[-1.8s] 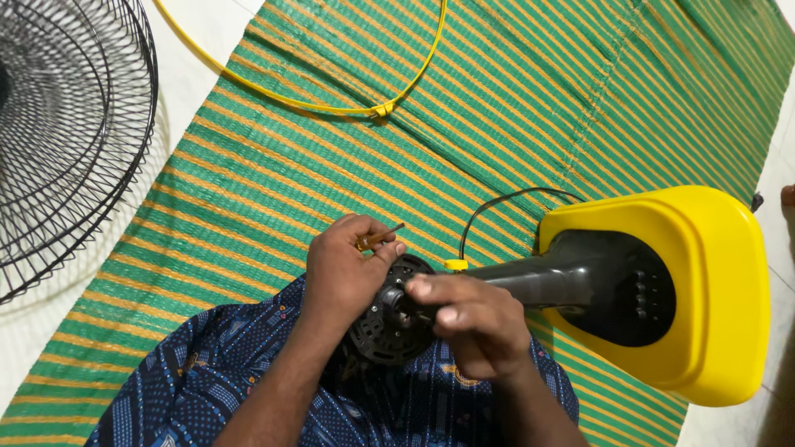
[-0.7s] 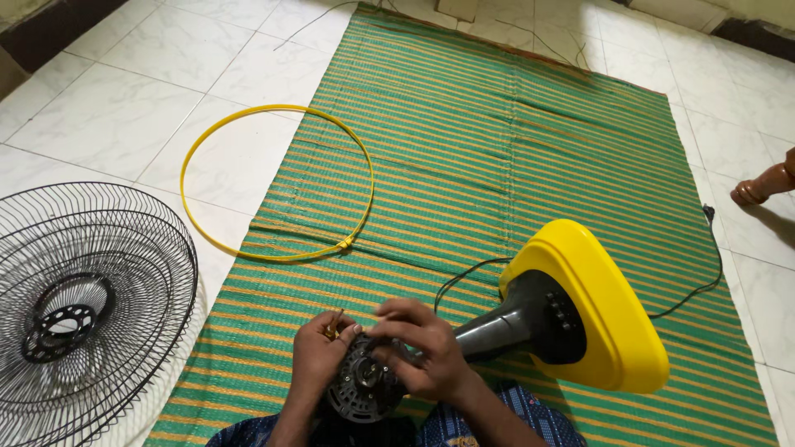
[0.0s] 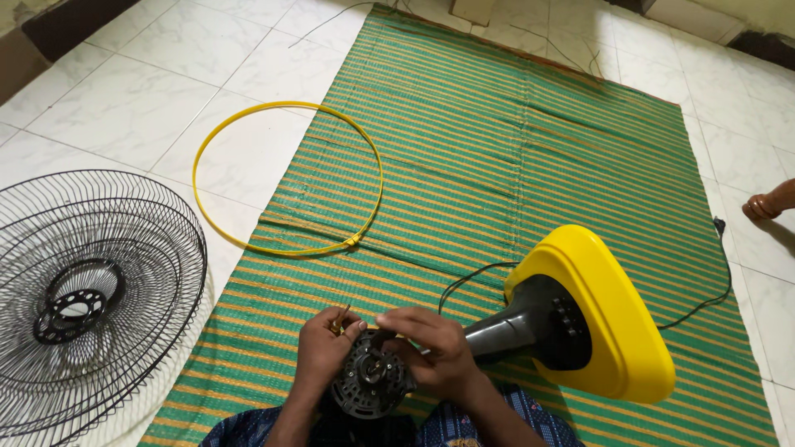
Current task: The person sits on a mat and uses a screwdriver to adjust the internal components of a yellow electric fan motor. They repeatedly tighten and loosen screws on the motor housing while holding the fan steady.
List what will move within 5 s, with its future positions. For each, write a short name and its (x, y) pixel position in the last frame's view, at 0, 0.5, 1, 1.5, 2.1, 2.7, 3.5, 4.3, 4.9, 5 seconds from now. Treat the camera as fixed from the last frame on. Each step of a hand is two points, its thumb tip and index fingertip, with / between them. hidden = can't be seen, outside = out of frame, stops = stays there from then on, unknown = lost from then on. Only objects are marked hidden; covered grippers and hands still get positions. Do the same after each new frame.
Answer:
yellow and black table fan body: (522, 329) (518, 329) (520, 328) (518, 327) (511, 314) (462, 295) (450, 294) stops
black-handled screwdriver: (384, 339) (385, 344) (384, 346) (384, 347) (390, 326) (383, 315) (373, 334) (361, 339) stops
small amber-handled screwdriver: (339, 323) (336, 324) (335, 324) (334, 325) (339, 314) (348, 308) (348, 302) stops
left hand: (364, 324)/(357, 323) (362, 324)/(357, 323) (362, 324)/(357, 325) (362, 323)/(357, 324) (360, 316)/(350, 312) (361, 307)/(353, 309) (362, 309)/(353, 304) stops
right hand: (388, 348)/(378, 326) (384, 355)/(377, 328) (381, 369)/(378, 339) (386, 360)/(381, 335) (388, 342)/(379, 313) (393, 320)/(392, 291) (381, 344)/(391, 310) (374, 344)/(370, 307) stops

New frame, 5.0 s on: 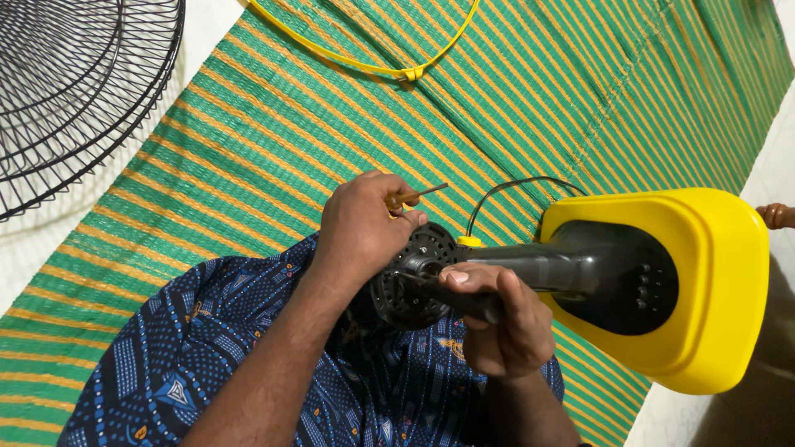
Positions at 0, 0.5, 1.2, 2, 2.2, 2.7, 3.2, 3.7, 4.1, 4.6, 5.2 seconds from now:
yellow and black table fan body: (574, 271) (583, 280) (576, 303) (576, 322) (594, 352) (603, 361) (610, 365) (612, 362) (608, 353) (583, 311) (576, 312)
black-handled screwdriver: (457, 298) (460, 293) (487, 292) (470, 308) (480, 314) (466, 331) (452, 333) (460, 321) (461, 331) (458, 350) (473, 356)
small amber-handled screwdriver: (406, 197) (405, 204) (399, 191) (393, 186) (394, 202) (394, 237) (399, 242) (400, 242) (390, 223) (388, 189) (386, 195)
left hand: (425, 219)/(410, 205) (424, 222)/(410, 207) (419, 215)/(405, 205) (421, 206)/(411, 197) (440, 232)/(444, 218) (430, 276)/(460, 249) (428, 291)/(468, 256) (426, 295)/(466, 259) (425, 265)/(454, 232) (402, 213)/(388, 202) (398, 215)/(386, 205)
right hand: (470, 300)/(509, 272) (480, 296)/(485, 287) (454, 296)/(495, 262) (435, 312)/(475, 281) (462, 321)/(502, 276) (454, 330)/(472, 300) (451, 340)/(468, 314) (460, 334)/(482, 304) (469, 334)/(480, 308) (462, 353)/(476, 318) (458, 354)/(471, 334)

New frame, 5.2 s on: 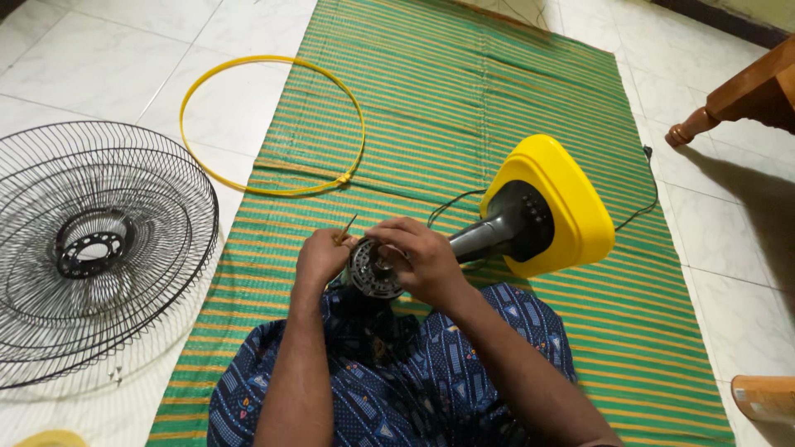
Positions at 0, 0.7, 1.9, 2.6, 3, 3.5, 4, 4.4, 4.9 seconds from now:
yellow and black table fan body: (497, 231) (496, 233) (494, 231) (494, 228) (492, 223) (497, 231) (493, 228) (496, 226) (476, 217)
black-handled screwdriver: (383, 248) (386, 252) (384, 246) (383, 241) (373, 241) (435, 252) (448, 242) (434, 218) (400, 248)
right hand: (379, 254)/(369, 235) (377, 254)/(372, 236) (379, 255)/(370, 234) (380, 253)/(371, 225) (370, 250)/(365, 223) (443, 243)/(446, 230) (471, 219)/(456, 215) (436, 220)/(438, 190) (393, 258)/(406, 228)

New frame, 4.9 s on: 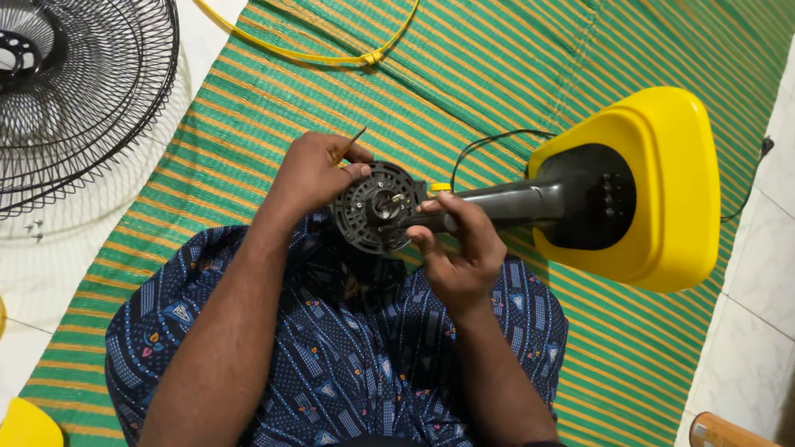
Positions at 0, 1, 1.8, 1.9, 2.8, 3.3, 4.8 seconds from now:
yellow and black table fan body: (540, 201) (549, 201) (547, 214) (546, 214) (548, 213) (556, 208) (544, 197)
black-handled screwdriver: (425, 222) (432, 228) (432, 239) (430, 239) (438, 235) (453, 210) (421, 217)
right hand: (410, 231)/(444, 197) (392, 230)/(436, 211) (397, 240)/(434, 217) (398, 241)/(433, 217) (407, 238)/(445, 209) (436, 220)/(462, 184) (402, 224)/(430, 192)

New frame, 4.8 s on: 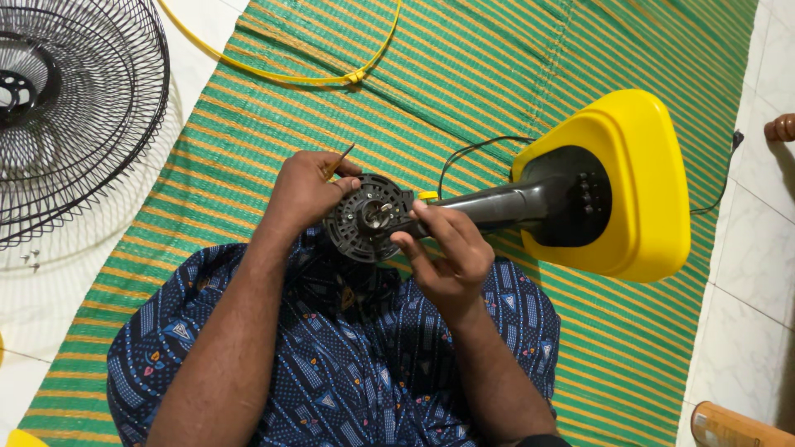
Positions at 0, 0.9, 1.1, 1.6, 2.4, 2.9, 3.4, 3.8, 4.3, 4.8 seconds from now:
yellow and black table fan body: (528, 202) (534, 205) (530, 211) (546, 219) (529, 215) stops
black-handled screwdriver: (410, 227) (402, 242) (402, 245) (411, 236) (415, 233) (411, 240) (408, 247) (412, 241) stops
small amber-handled screwdriver: (333, 166) (336, 166) (336, 178) (331, 208) (329, 172) stops
left hand: (358, 184)/(357, 171) (357, 186)/(355, 174) (358, 192)/(355, 178) (381, 227)/(389, 214) (359, 182)/(354, 180) stops
right hand: (391, 235)/(417, 203) (390, 248)/(388, 223) (381, 262)/(401, 224) (391, 246)/(422, 205) (394, 241)/(415, 213) (390, 240)/(407, 218) (378, 255)/(397, 224) (400, 242)/(405, 218) (395, 248)/(396, 222) (396, 247)/(403, 218)

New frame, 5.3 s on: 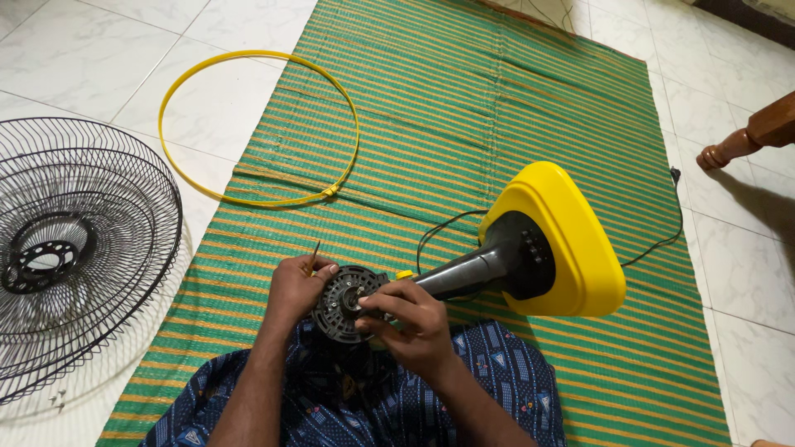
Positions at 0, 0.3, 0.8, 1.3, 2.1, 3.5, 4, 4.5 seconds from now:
right hand: (356, 325)/(361, 298) (366, 314)/(359, 288) (366, 315)/(358, 292) (368, 316)/(364, 294) (365, 320)/(365, 291) (366, 326)/(366, 298) (367, 320)/(368, 294) (373, 324)/(367, 298)

